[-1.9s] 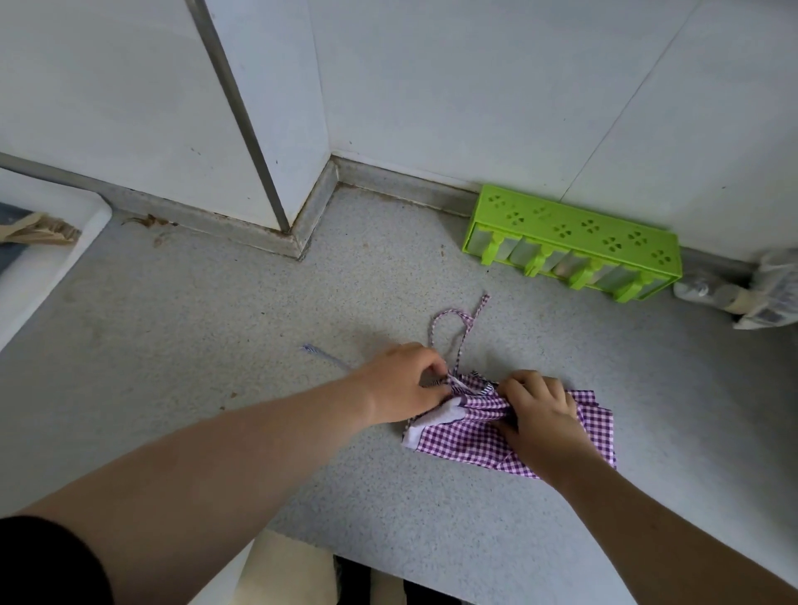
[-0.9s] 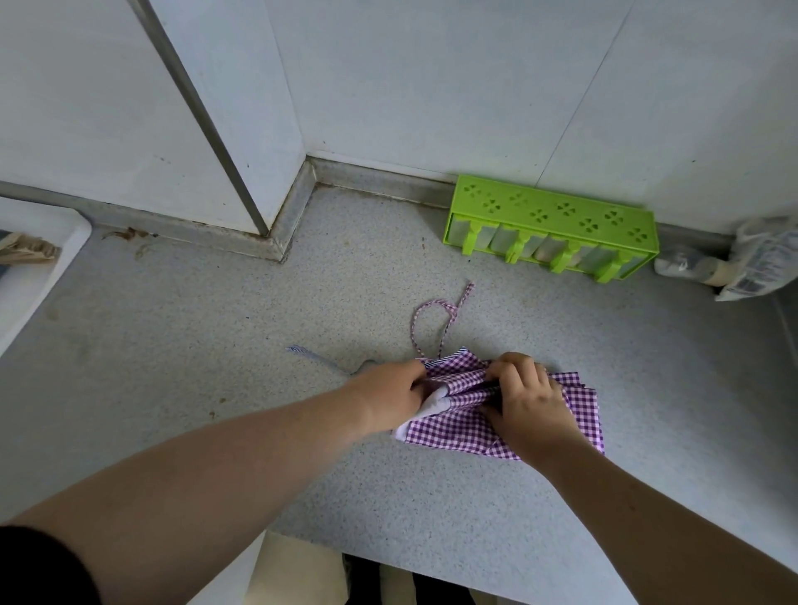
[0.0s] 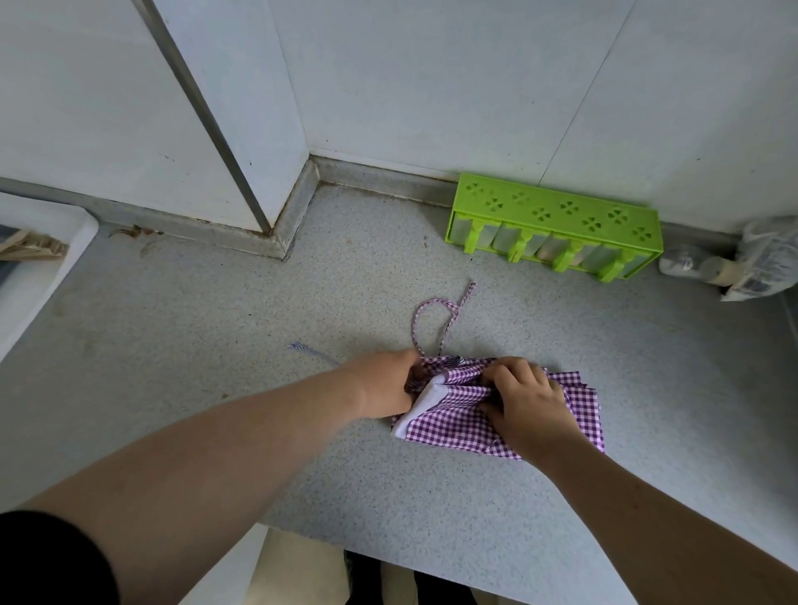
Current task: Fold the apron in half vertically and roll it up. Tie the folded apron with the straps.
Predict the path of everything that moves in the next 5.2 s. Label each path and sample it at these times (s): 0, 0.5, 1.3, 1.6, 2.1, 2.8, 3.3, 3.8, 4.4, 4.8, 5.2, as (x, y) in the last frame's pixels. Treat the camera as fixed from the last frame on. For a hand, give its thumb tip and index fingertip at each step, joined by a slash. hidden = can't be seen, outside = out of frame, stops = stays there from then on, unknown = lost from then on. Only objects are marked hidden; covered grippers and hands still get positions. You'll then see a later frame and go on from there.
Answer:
purple checkered apron: (484, 415) (481, 416) (474, 411) (476, 409) (486, 412) (497, 405) (528, 396) (513, 404) (454, 426) (465, 428) (465, 437)
left hand: (413, 395)/(415, 371) (405, 382)/(416, 376) (381, 356)/(398, 330) (443, 402)/(457, 358) (448, 384)/(456, 351) (450, 379)/(454, 341) (444, 376)/(453, 344) (392, 373)/(396, 373) (411, 320)/(436, 333) (389, 339)/(411, 343) (415, 361)/(418, 383)
right hand: (478, 401)/(480, 378) (479, 400)/(480, 376) (472, 384)/(474, 360) (481, 368)/(468, 350) (459, 351)/(440, 326) (512, 341)/(495, 333) (469, 420)/(482, 382) (463, 399)/(469, 393) (470, 348)/(463, 351) (497, 362)/(488, 358) (498, 373)/(490, 391)

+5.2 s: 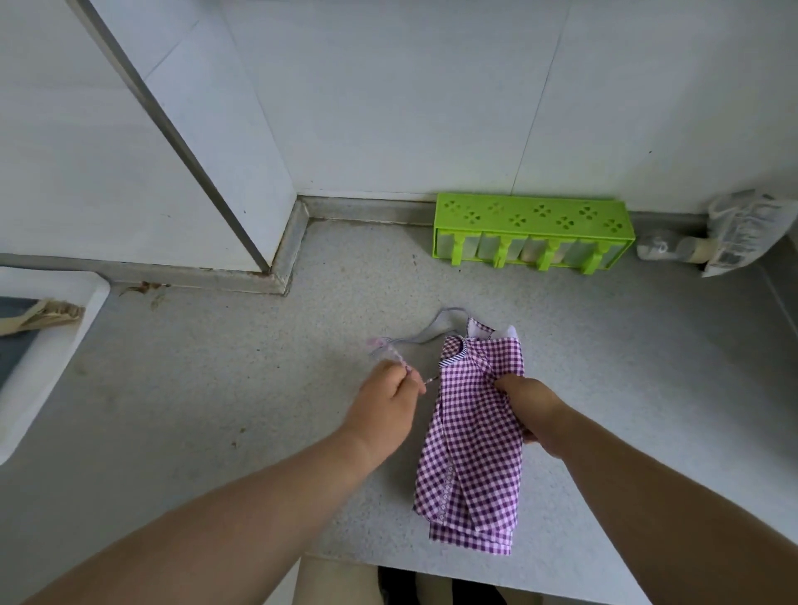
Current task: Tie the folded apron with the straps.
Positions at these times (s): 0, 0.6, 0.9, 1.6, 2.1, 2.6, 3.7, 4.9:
purple checkered apron: (474, 439) (450, 453) (461, 456) (468, 454) (475, 454) (470, 452) (479, 457) (458, 448)
left hand: (416, 371)/(422, 392) (478, 386)/(468, 405) (506, 411)/(471, 388) (508, 404)/(475, 387) (504, 404)/(509, 409) (512, 411)/(507, 394) (515, 402)/(501, 409) (498, 389)/(480, 397)
right hand: (497, 374)/(493, 393) (484, 393)/(489, 410) (521, 407)/(515, 419) (531, 414)/(534, 425) (517, 411)/(524, 406) (508, 398)/(509, 401) (529, 397)/(527, 400) (486, 408)/(499, 412)

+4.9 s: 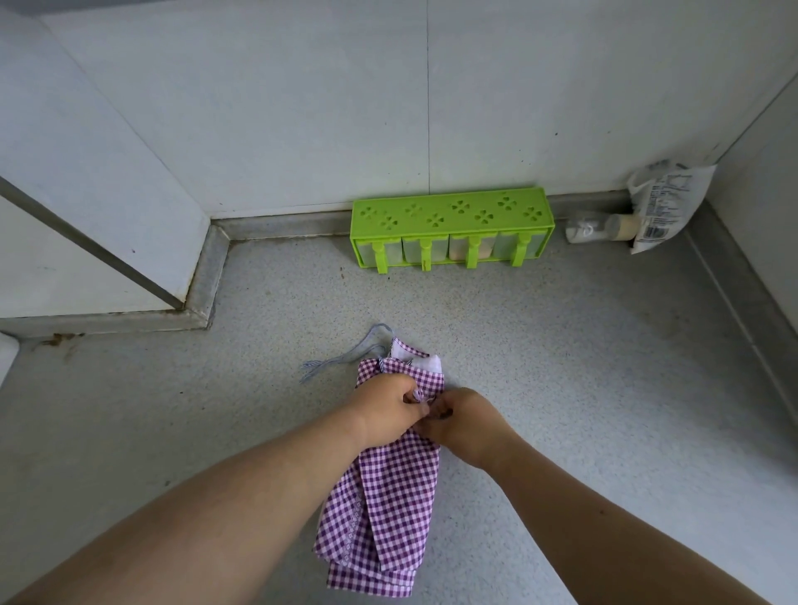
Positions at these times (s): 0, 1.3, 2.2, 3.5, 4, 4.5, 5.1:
left hand: (428, 401)/(411, 412) (429, 400)/(416, 410) (425, 398)/(414, 407) (425, 391)/(420, 399) (429, 399)/(430, 399) (429, 399)/(423, 394) (422, 398)/(429, 391)
right hand: (414, 424)/(429, 427) (418, 418)/(426, 427) (433, 413)/(438, 431) (447, 398)/(441, 415) (441, 395)/(430, 403) (433, 396)/(423, 393) (434, 417)/(426, 417)

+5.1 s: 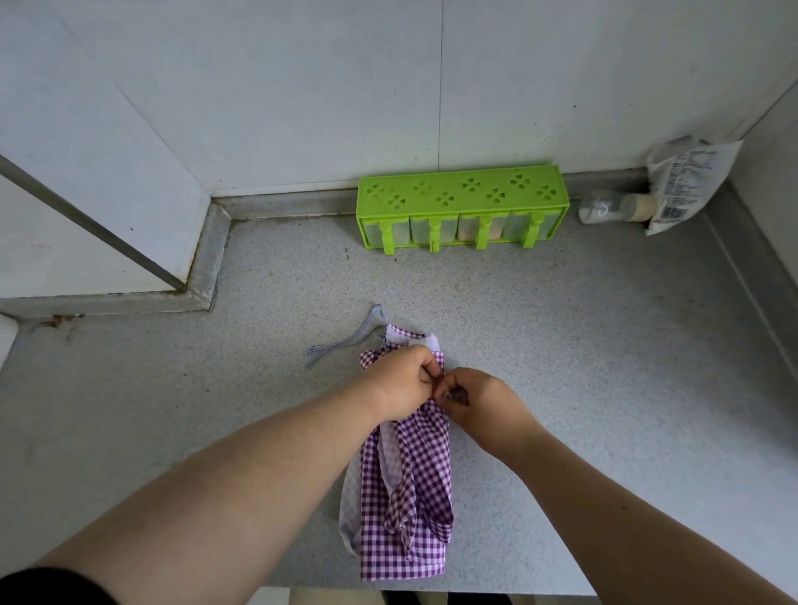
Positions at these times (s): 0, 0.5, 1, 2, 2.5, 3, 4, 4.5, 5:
purple checkered apron: (404, 458) (407, 459) (413, 465) (415, 465) (415, 465) (414, 461) (443, 502) (387, 531) (307, 554)
left hand: (431, 382)/(438, 375) (433, 380)/(443, 388) (438, 384)/(446, 385) (425, 379)/(424, 382) (424, 382)/(430, 383) (369, 345)/(379, 363) (363, 366)/(373, 371) (277, 336)/(285, 346) (184, 298)/(204, 321)
right hand: (443, 401)/(436, 401) (450, 393)/(449, 387) (451, 400)/(453, 401) (444, 409)/(454, 412) (450, 407)/(455, 406) (393, 342)/(396, 337) (379, 348)/(368, 372) (368, 347)/(346, 361) (328, 320)/(326, 313)

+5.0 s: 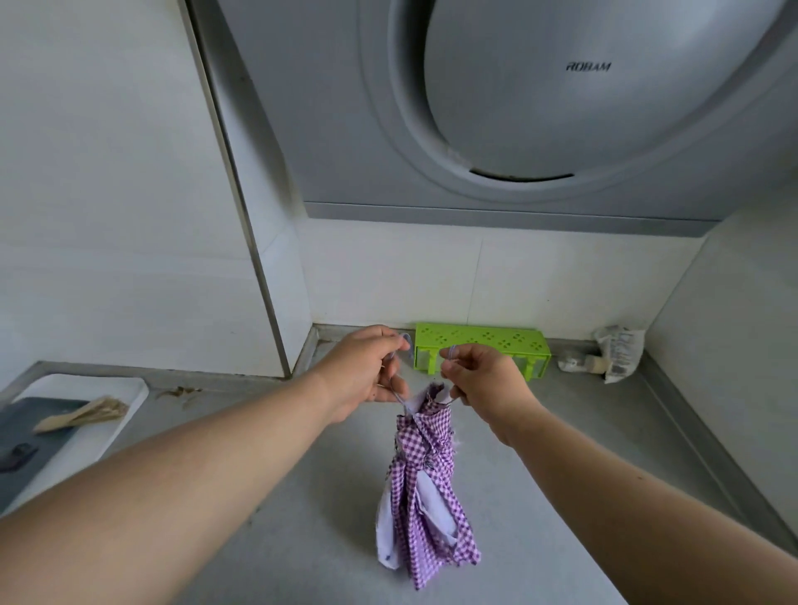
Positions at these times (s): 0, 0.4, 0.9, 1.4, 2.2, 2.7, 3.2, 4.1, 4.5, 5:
purple checkered apron: (425, 486) (435, 467) (433, 459) (422, 454) (404, 458) (397, 463) (398, 465) (402, 474) (400, 480) (398, 474)
left hand: (398, 340)/(406, 350) (424, 334)/(429, 345) (431, 327)/(440, 334) (422, 336)/(421, 357) (414, 358)/(407, 377) (399, 372)/(396, 383) (376, 371)/(400, 373) (403, 393)/(413, 381) (404, 385)/(412, 391) (407, 397)/(412, 396)
right hand: (444, 364)/(444, 361) (436, 363)/(436, 362) (433, 358)/(429, 360) (426, 346)/(424, 351) (427, 371)/(405, 353) (412, 361)/(417, 369) (424, 357)/(427, 370) (415, 364)/(424, 387) (415, 388)/(406, 384) (416, 382)/(418, 391)

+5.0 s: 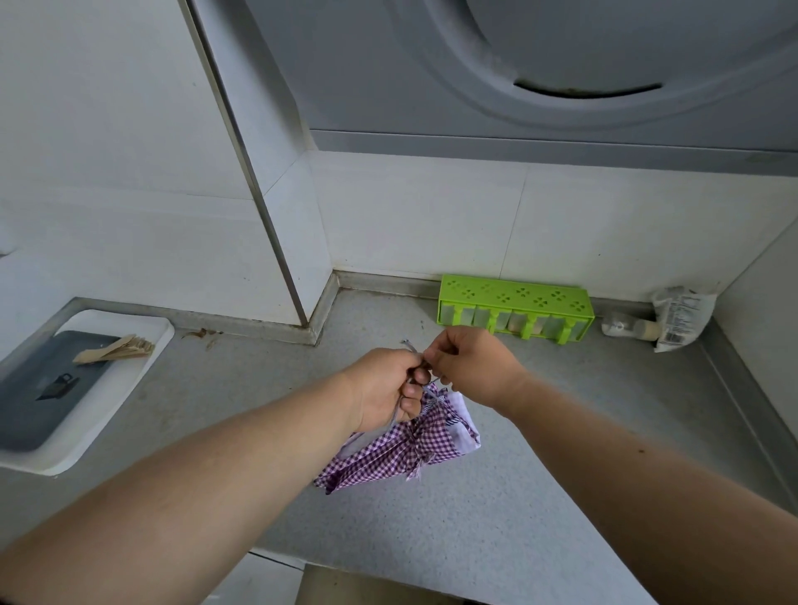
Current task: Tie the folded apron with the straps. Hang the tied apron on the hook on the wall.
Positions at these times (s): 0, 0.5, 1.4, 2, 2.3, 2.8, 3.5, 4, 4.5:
purple checkered apron: (401, 447) (384, 439) (367, 436) (361, 433) (363, 437) (366, 433) (363, 427) (288, 426) (240, 334)
left hand: (419, 364)/(422, 364) (424, 359)/(417, 370) (404, 354)/(402, 370) (362, 318)/(369, 331) (379, 326)/(388, 334) (401, 355)/(398, 362) (377, 327)/(372, 345) (323, 270)/(319, 285) (207, 142)/(210, 158)
right hand: (428, 350)/(430, 360) (434, 359)/(423, 346) (409, 355)/(422, 358) (420, 371)/(424, 377) (414, 364)/(420, 373) (398, 335)/(408, 345) (380, 299)/(391, 311) (320, 293)/(326, 287) (170, 120)/(208, 136)

